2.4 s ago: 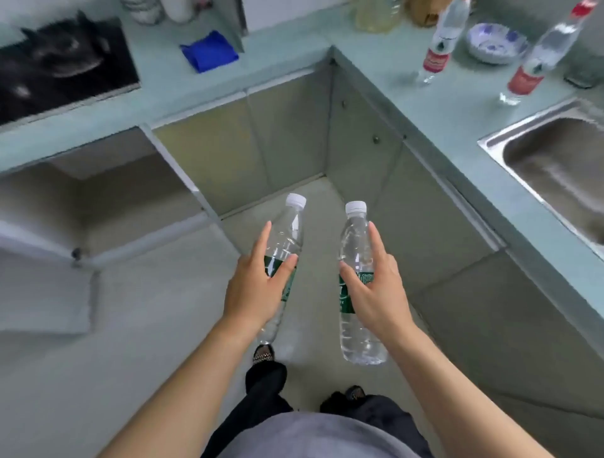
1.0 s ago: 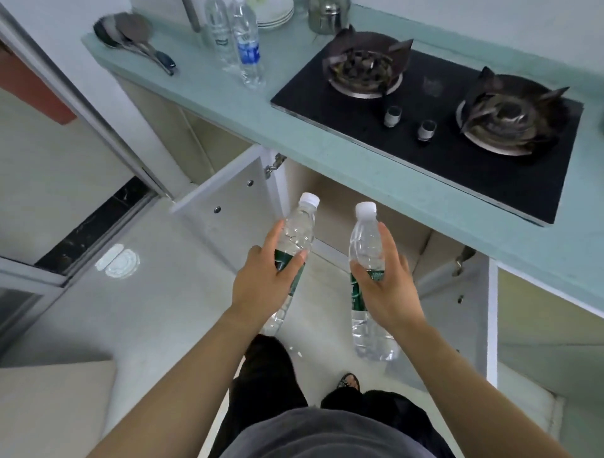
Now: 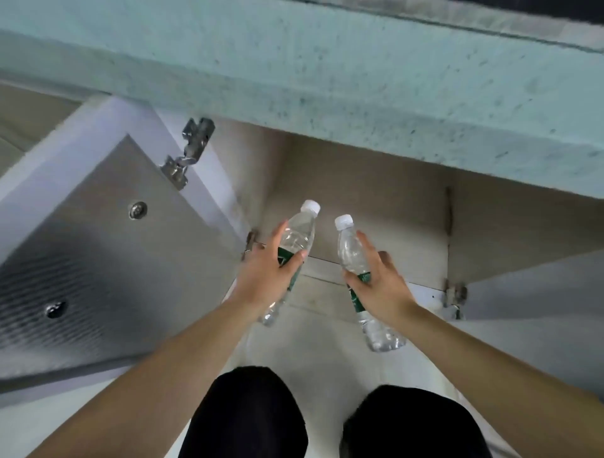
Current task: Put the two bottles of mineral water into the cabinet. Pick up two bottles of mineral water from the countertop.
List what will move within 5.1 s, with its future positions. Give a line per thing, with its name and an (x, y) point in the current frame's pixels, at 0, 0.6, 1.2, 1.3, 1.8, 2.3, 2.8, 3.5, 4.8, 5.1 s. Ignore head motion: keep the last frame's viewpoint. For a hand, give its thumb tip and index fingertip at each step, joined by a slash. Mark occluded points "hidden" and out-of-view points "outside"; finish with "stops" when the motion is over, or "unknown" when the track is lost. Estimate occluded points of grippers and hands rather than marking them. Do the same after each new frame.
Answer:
green-label water bottle: (290, 260) (297, 257) (288, 211) (286, 213) (286, 224) stops
green-label water bottle: (364, 283) (332, 264) (330, 260) (330, 260) (331, 262) (326, 253) (310, 221) stops
left hand: (304, 248)/(285, 219) (305, 251)/(293, 234) (295, 214)/(275, 194) (293, 218)/(273, 198) (296, 233)/(274, 210) (291, 254)/(278, 237) stops
right hand: (345, 265)/(361, 225) (322, 256)/(331, 235) (322, 251)/(329, 232) (322, 252)/(329, 232) (321, 253)/(328, 232) (317, 248)/(325, 231) (304, 229)/(316, 212) (310, 241)/(325, 221) unknown

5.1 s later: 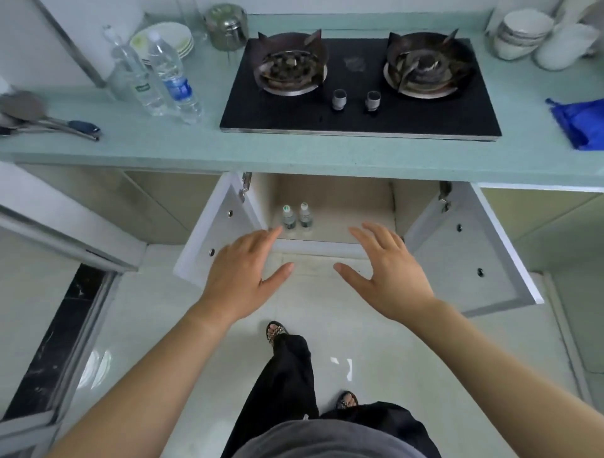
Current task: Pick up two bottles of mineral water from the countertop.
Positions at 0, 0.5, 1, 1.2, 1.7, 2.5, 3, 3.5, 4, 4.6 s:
clear water bottle with green-and-white cap: (138, 77) (138, 77) (138, 77) (138, 77) (138, 77) (138, 77) (138, 77) (138, 77) (169, 72) (185, 177)
blue-label water bottle: (175, 80) (175, 80) (175, 80) (175, 80) (175, 80) (181, 78) (178, 97) (169, 106) (183, 118) (197, 236)
left hand: (291, 262)/(280, 228) (169, 297)/(161, 260) (14, 230)/(26, 205) (38, 193)/(48, 173) (106, 130)/(116, 123) (149, 140)/(159, 129) (148, 139)/(159, 128) (130, 90)/(126, 71) (168, 76)/(165, 49) (189, 179)/(204, 148)
right hand: (337, 263)/(349, 226) (206, 291)/(220, 247) (35, 212)/(68, 181) (66, 180)/(97, 155) (129, 124)/(152, 107) (167, 93)/(193, 84) (169, 112)/(192, 94) (166, 117)/(185, 93) (181, 126)/(205, 107) (195, 240)/(227, 237)

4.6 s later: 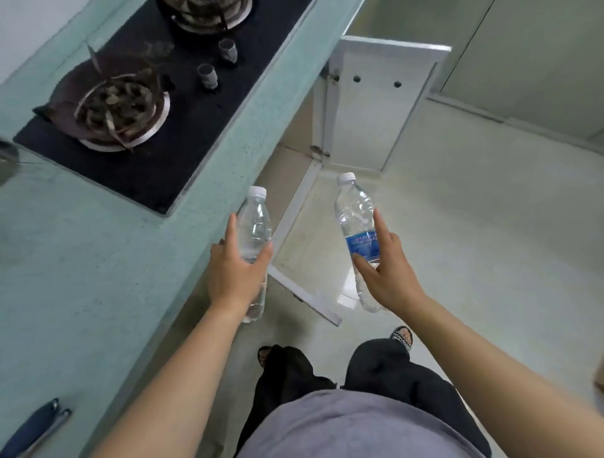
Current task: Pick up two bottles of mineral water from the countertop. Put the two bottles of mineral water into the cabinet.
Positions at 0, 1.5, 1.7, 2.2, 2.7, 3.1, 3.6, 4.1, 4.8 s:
clear water bottle with green-and-white cap: (252, 253) (375, 90) (362, 96) (324, 152) (284, 195) (268, 195) (261, 197) (268, 204) (268, 204)
blue-label water bottle: (361, 241) (436, 51) (408, 54) (347, 117) (304, 169) (290, 183) (287, 187) stops
left hand: (270, 240)/(231, 211) (385, 77)/(349, 67) (367, 83)/(330, 85) (326, 142)/(299, 147) (285, 186)/(268, 192) (270, 191)/(255, 195) (268, 194)/(252, 199) (278, 204)/(259, 206) (286, 217)/(273, 217)
right hand: (356, 252)/(378, 206) (436, 65)/(432, 27) (411, 68)/(395, 33) (352, 125)/(334, 103) (307, 173)/(296, 159) (291, 186)/(282, 173) (288, 191)/(280, 180) stops

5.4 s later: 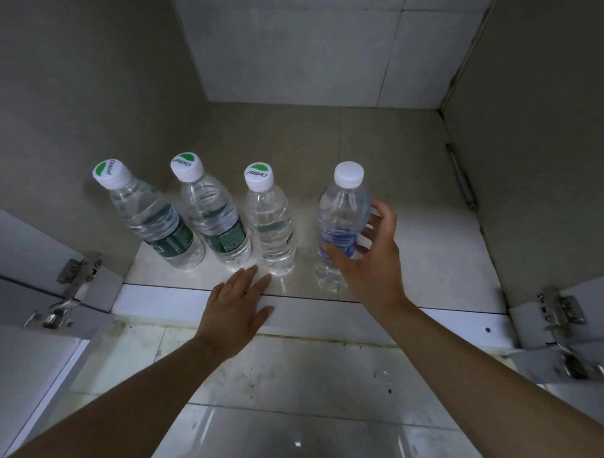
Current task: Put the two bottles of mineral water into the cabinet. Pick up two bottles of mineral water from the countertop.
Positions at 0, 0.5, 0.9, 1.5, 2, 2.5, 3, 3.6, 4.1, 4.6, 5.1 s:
green-label water bottle: (153, 217) (153, 217) (153, 217) (153, 217) (141, 209) (86, 174) (86, 174) (86, 174) (86, 174) hidden hidden
green-label water bottle: (212, 213) (212, 213) (212, 213) (212, 213) (205, 202) (201, 184) (201, 184) (201, 184) (201, 184) hidden hidden
blue-label water bottle: (341, 225) (343, 238) (343, 238) (343, 238) (343, 238) (343, 238) (343, 238) (343, 238) (343, 238) hidden hidden
left hand: (273, 302)/(266, 275) (255, 321)/(249, 274) (225, 290)/(221, 249) (121, 174)/(116, 128) (123, 166)/(129, 146) (72, 174)/(73, 119) unknown
right hand: (321, 243)/(361, 202) (317, 289)/(346, 240) (314, 276)/(337, 253) (167, 184)/(160, 131) (186, 161)/(190, 149) (149, 171)/(167, 124) unknown

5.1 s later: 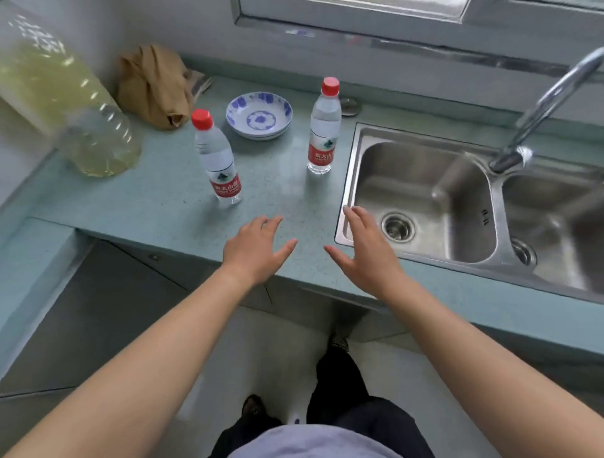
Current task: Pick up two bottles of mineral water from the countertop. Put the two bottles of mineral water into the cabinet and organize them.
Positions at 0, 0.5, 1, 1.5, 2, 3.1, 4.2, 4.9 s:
red-capped water bottle: (324, 130) (324, 130) (321, 139) (327, 169) (303, 179) (318, 227) outside outside
red-capped water bottle: (218, 161) (218, 161) (218, 161) (218, 161) (218, 161) (251, 238) outside hidden
left hand: (294, 239)/(278, 213) (302, 197)/(288, 180) (298, 198)/(287, 187) (298, 202)/(286, 188) (223, 184)/(196, 169) (258, 221)/(235, 195) unknown
right hand: (325, 244)/(346, 203) (326, 164)/(343, 126) (313, 140)/(339, 107) (321, 165)/(336, 121) (288, 173)/(303, 128) (304, 212)/(317, 166) outside unknown

